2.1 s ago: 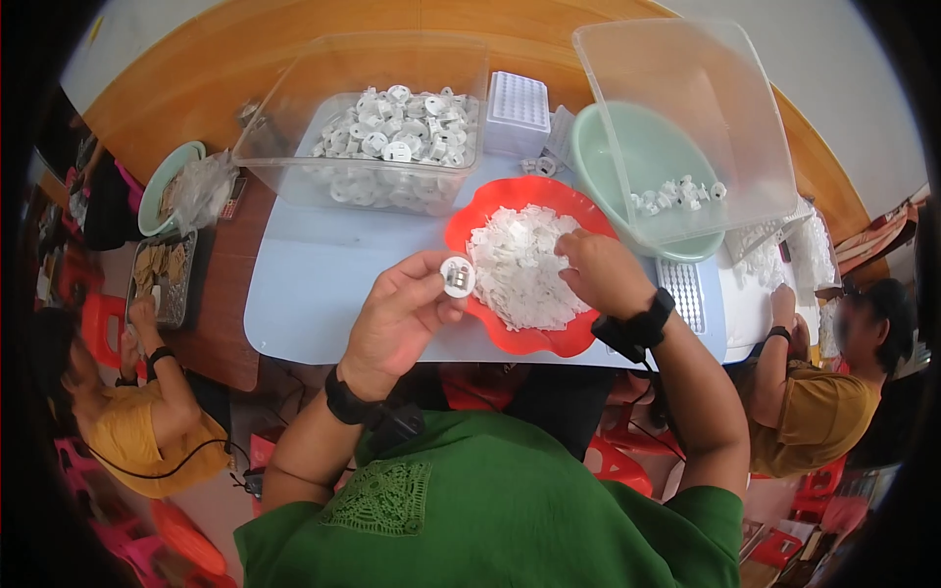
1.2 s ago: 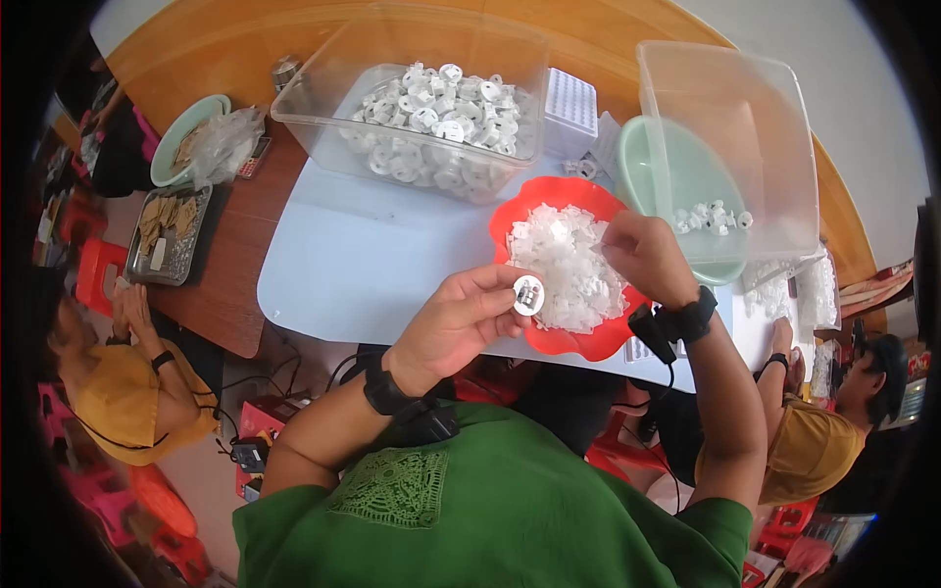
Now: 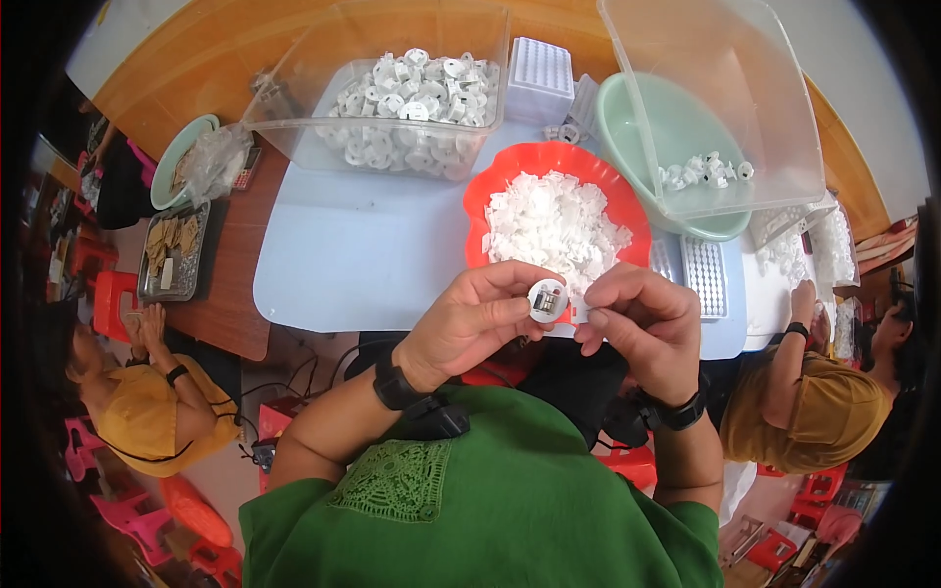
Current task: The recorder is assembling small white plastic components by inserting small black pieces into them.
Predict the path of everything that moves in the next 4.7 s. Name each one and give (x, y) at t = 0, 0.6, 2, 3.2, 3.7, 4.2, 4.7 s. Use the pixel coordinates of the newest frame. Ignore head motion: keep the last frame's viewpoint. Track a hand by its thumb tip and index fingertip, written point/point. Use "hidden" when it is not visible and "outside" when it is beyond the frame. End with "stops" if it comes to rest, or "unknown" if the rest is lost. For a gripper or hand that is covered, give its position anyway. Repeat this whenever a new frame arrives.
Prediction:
round white plastic housing: (547, 300) (551, 303) (546, 301) (548, 311) (547, 311) (420, 75) hidden
small white plastic cover: (579, 310) (557, 305) (548, 304) (549, 314) (549, 312) (420, 75) hidden
left hand: (524, 302)/(555, 279) (532, 306)/(559, 282) (539, 302)/(564, 276) (545, 314)/(561, 295) (545, 311)/(560, 296) (403, 80)/(421, 79) (491, 248)/(515, 237)
right hand: (595, 319)/(590, 296) (567, 303)/(568, 294) (557, 310)/(573, 301) (559, 316)/(568, 317) (558, 319)/(567, 314) (637, 316)/(639, 300) (713, 176)/(713, 169)

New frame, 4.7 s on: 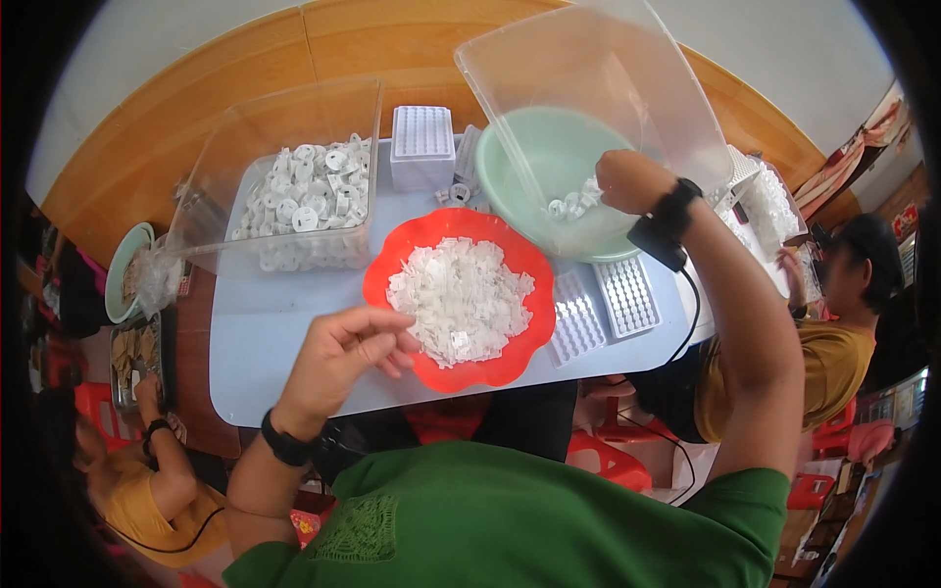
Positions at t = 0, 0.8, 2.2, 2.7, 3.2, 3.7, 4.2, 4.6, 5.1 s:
round white plastic housing: hidden (564, 166) (428, 343) (432, 342) (437, 349) (448, 355) (457, 363) stops
small dark button cell: hidden hidden hidden hidden hidden (613, 304) (520, 350) (478, 357) (463, 361)
left hand: (386, 336)/(407, 320) (378, 354)/(401, 348) (409, 343)/(433, 325) (411, 344)/(436, 319) (421, 354)/(445, 328) (427, 357)/(452, 333) (437, 364)/(466, 341) (435, 364)/(460, 341) (446, 367)/(466, 344)
right hand: (609, 193)/(608, 186) (586, 175)/(593, 176) (628, 310)/(628, 299) (624, 264)/(622, 256) (626, 273)/(623, 271) (619, 305)/(618, 303) (524, 360)/(520, 346) (487, 364)/(483, 356) (474, 365)/(475, 359)

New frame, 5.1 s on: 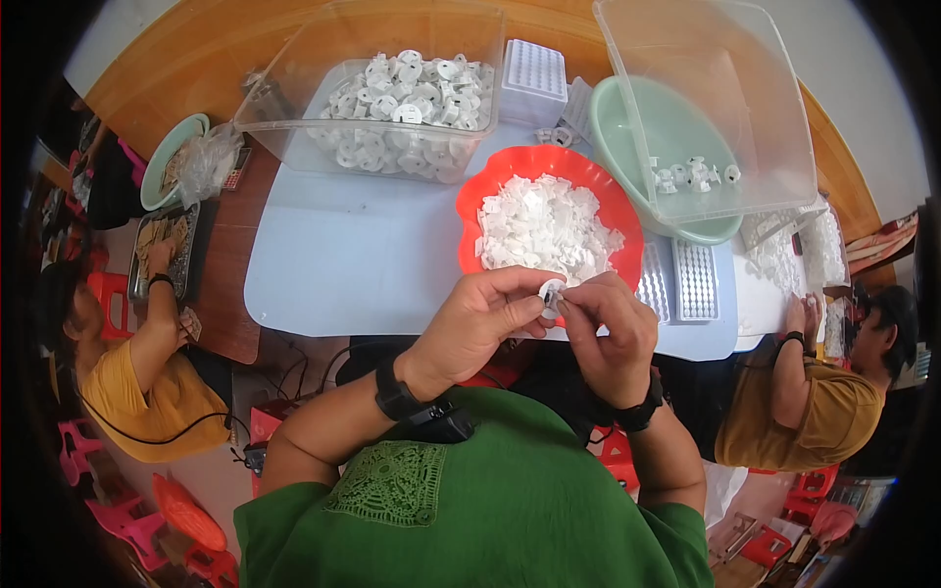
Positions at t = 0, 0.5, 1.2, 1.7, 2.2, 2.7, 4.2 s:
round white plastic housing: (551, 297) (545, 293) (536, 286) (535, 289) (543, 299) (553, 308) (560, 327)
small dark button cell: (557, 298) (553, 303) (536, 288) (536, 290) (543, 301) (552, 309) hidden
small dark button cell: hidden hidden hidden hidden hidden (567, 310) (556, 328)
right hand: (566, 306)/(572, 299) (567, 311)/(571, 305) (688, 272)/(690, 265) (690, 258)/(686, 254) (704, 274)/(705, 269) (578, 320)/(584, 311) (559, 329)/(574, 315)

